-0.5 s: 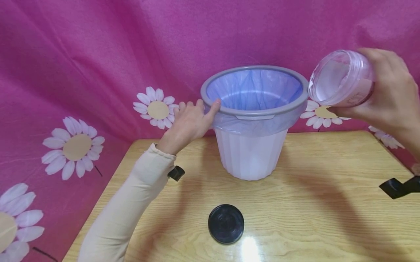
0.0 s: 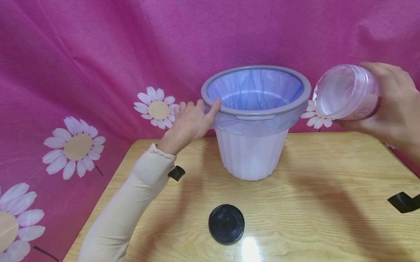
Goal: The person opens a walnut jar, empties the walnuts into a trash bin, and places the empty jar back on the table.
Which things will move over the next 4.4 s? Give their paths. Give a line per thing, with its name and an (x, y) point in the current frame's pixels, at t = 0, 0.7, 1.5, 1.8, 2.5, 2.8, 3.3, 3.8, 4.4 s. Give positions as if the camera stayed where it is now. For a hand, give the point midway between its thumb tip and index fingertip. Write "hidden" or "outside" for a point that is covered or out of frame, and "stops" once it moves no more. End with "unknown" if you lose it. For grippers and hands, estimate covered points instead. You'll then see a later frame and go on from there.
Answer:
clear plastic jar with pink label: (348, 92) (340, 112) (330, 137) (327, 145) (316, 161) (311, 167) (311, 173) (305, 180) (292, 203)
right hand: (345, 96) (338, 119) (327, 140) (323, 148) (314, 163) (310, 168) (308, 174) (303, 182) (290, 201)

